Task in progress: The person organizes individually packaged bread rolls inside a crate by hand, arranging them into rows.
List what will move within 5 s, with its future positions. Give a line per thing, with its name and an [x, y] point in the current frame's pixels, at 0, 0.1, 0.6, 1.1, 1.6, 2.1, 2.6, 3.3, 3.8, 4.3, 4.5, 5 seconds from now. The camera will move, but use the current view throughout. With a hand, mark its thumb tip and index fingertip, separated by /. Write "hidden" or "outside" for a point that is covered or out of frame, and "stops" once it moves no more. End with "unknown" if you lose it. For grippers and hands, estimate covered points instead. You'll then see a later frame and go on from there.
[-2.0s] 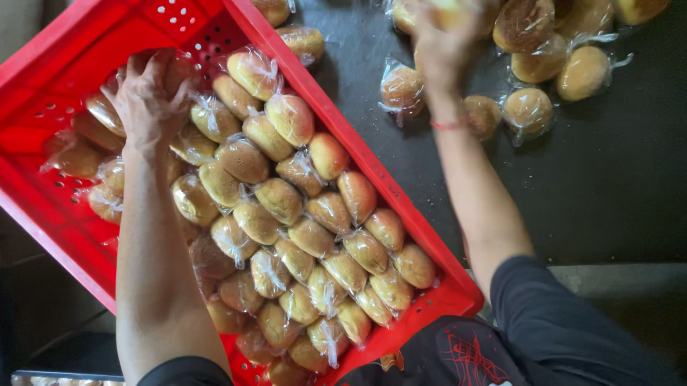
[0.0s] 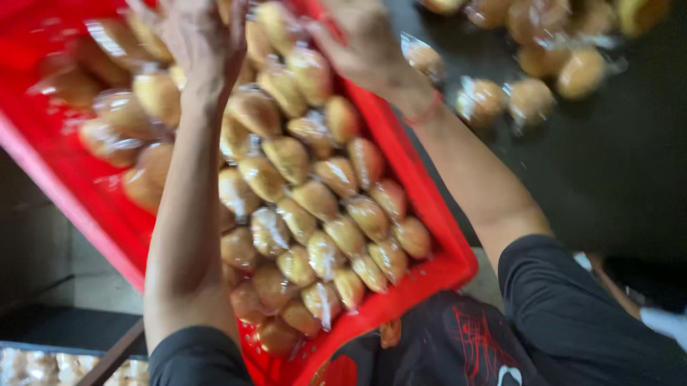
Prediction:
wrapped golden bread roll: [422, 59] [422, 59] [409, 76] [456, 83] [260, 283] [267, 324] [274, 360] stops
wrapped golden bread roll: [481, 102] [481, 102] [490, 129] [525, 116] [525, 101] [317, 334] hidden hidden hidden hidden hidden hidden
wrapped golden bread roll: [530, 102] [530, 102] [530, 102] [543, 87] [557, 71] [326, 297] [335, 304] [347, 315] [354, 316] [352, 319] [350, 318] hidden
wrapped round bread roll: hidden hidden hidden [550, 69] [550, 69] [550, 69] [550, 69] [530, 69] [608, 22] [508, 112] [530, 191] [384, 299]
wrapped browned bread roll: hidden hidden hidden hidden hidden hidden hidden [637, 83] [637, 83] [522, 183] [484, 215] [406, 282]
left hand: [255, 13]/outside [294, 27]/outside [427, 72]/[426, 33] [495, 78]/[449, 62] [296, 278]/[256, 276] [299, 341]/[255, 330] [355, 321]/[331, 281] [368, 320]/[338, 287] [373, 320]/[344, 286] [375, 328]/[344, 295] [372, 331]/[335, 289] [405, 324]/[371, 248]
right hand: [320, 30]/[320, 7] [416, 50]/[424, 21] [486, 140]/[499, 111] [500, 130]/[521, 100] [533, 90]/[577, 56] [336, 309]/[319, 278] [338, 307]/[319, 294] [511, 73]/[532, 45] [604, 29]/[603, 7] [502, 107]/[493, 96] [529, 169]/[513, 147] [394, 269]/[377, 251]

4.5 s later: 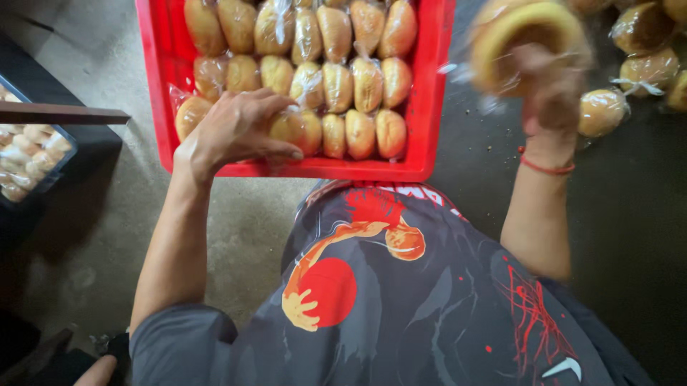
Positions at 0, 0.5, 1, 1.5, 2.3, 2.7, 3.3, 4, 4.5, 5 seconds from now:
wrapped oval bread roll: [599, 112] [599, 112] [599, 112] [599, 112] [552, 78] [491, 101] [399, 136] stops
wrapped round bread roll: [526, 48] [330, 132] [325, 134] [324, 128] hidden hidden hidden hidden hidden hidden
wrapped browned bread roll: [465, 87] [359, 119] [369, 128] [360, 123] [363, 137] stops
wrapped golden bread roll: outside outside outside outside outside outside outside outside [486, 39] [507, 43]
left hand: [299, 157]/[291, 103] [331, 172]/[347, 87] [322, 162]/[354, 83] [335, 168]/[351, 90] [369, 170]/[381, 113] [372, 182]/[389, 96] [496, 23]/outside outside [492, 42]/[481, 19] [517, 42]/[514, 18]
right hand: [535, 48]/[534, 26] [355, 113]/[351, 89] [360, 144]/[369, 107] [340, 144]/[347, 109] [536, 84]/[546, 64] [376, 168]/[374, 121] [492, 90]/[501, 56] outside outside outside

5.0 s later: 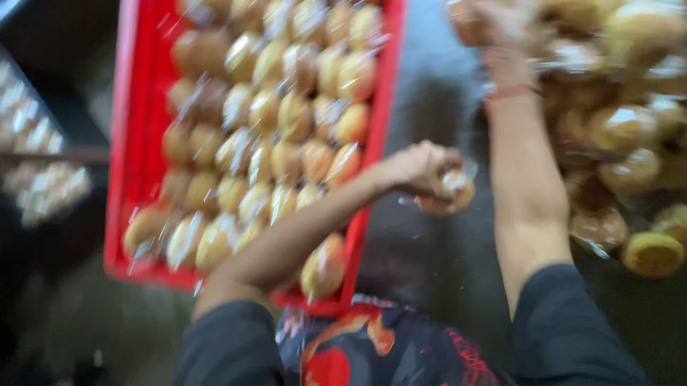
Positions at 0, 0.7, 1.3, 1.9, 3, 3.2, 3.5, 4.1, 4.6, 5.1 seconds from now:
wrapped golden bread roll: [445, 191] [287, 196] [152, 200] hidden [147, 191] stops
wrapped golden bread roll: [470, 20] [239, 174] [221, 194] [222, 196] [241, 207] [241, 205] [236, 206] hidden hidden hidden
wrapped dark-topped bread roll: [589, 189] [589, 189] [589, 189] [589, 189] [589, 189] [589, 189] [556, 179] [291, 176] [279, 219] [296, 211]
left hand: [451, 194]/[454, 170] [169, 193]/[165, 165] [165, 169]/[169, 155] [170, 179]/[178, 167] [245, 220]/[245, 192] [241, 217]/[240, 186] [238, 216]/[236, 184] [262, 226]/[252, 164] [249, 230]/[287, 184] [296, 242]/[309, 190]
right hand: [486, 2]/outside [236, 162]/[247, 157] [223, 203]/[226, 173] [225, 204]/[225, 170] unknown

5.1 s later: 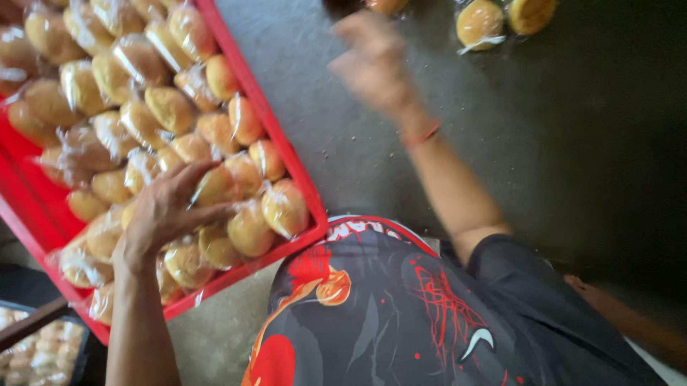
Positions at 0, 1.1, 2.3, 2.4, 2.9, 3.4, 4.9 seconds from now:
wrapped flat yellow bread roll: [531, 13] [484, 9] [240, 159] [236, 158] [239, 158] hidden hidden
wrapped golden bread roll: [480, 24] hidden [246, 144] [245, 144] [253, 151] [261, 158] [261, 158]
left hand: [232, 211]/[212, 163] [229, 210]/[207, 163] [237, 189]/[228, 127] [233, 190]/[229, 131] [239, 178]/[214, 146] [260, 129]/[233, 56] [420, 105]/[407, 67]
right hand: [341, 63]/[342, 30] [484, 10]/outside [253, 166]/[249, 143] [252, 166]/[246, 143] [225, 167]/[227, 144] [352, 45]/[354, 26] [553, 19]/[550, 8]

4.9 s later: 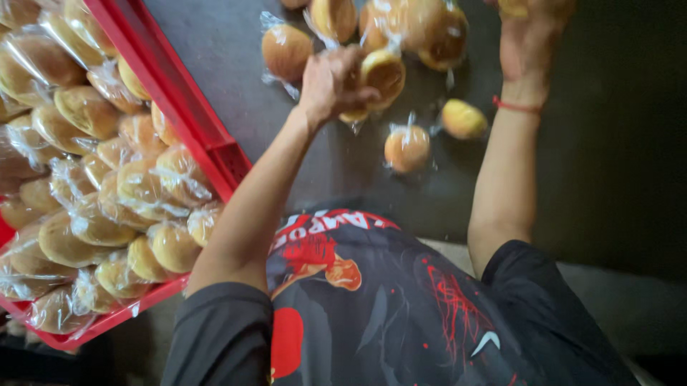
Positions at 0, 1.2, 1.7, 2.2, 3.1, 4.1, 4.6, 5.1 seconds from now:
wrapped round bread roll: [378, 78] hidden [1, 220] hidden hidden hidden hidden hidden
wrapped yellow bread roll: [517, 6] [426, 150] [53, 141] [35, 177] hidden [20, 202] [27, 192] hidden
wrapped small yellow bread roll: [463, 118] [463, 118] [463, 118] [463, 118] [463, 118] [346, 90] [307, 119] [69, 144]
right hand: outside [439, 145]/[439, 126] [10, 144]/[33, 121] [26, 164]/[26, 146] [52, 188]/[26, 170] [327, 80]/[335, 55] [269, 129]/[270, 115] [72, 146]/[81, 128]

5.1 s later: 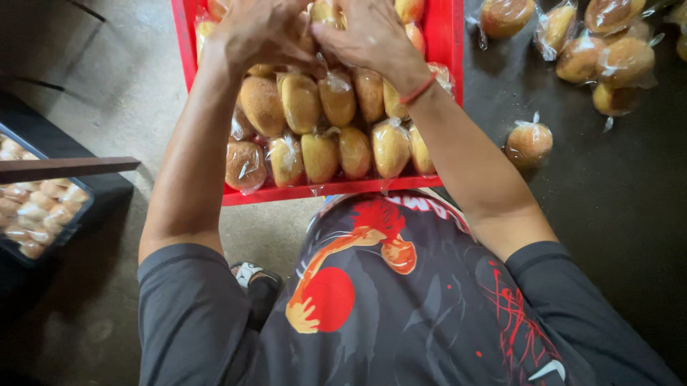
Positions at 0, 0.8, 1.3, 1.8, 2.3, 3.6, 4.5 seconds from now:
wrapped small yellow bread roll: [325, 19] [358, 33] [356, 31] [353, 31] [360, 32] hidden hidden
wrapped browned bread roll: [506, 15] [502, 11] [595, 7] [530, 17] outside [432, 16] [432, 16]
wrapped round bread roll: [627, 61] [627, 61] [627, 61] [627, 61] [627, 61] [621, 50] [613, 88]
left hand: [323, 65]/[299, 25] [372, 56]/[373, 11] [372, 53]/[371, 6] [370, 54]/[365, 8] [371, 53]/[368, 8] outside [584, 80]/[563, 46]
right hand: [333, 22]/[346, 11] [487, 7]/outside [634, 10]/outside [519, 20]/outside outside [595, 62]/[644, 21] [619, 88]/[633, 71]

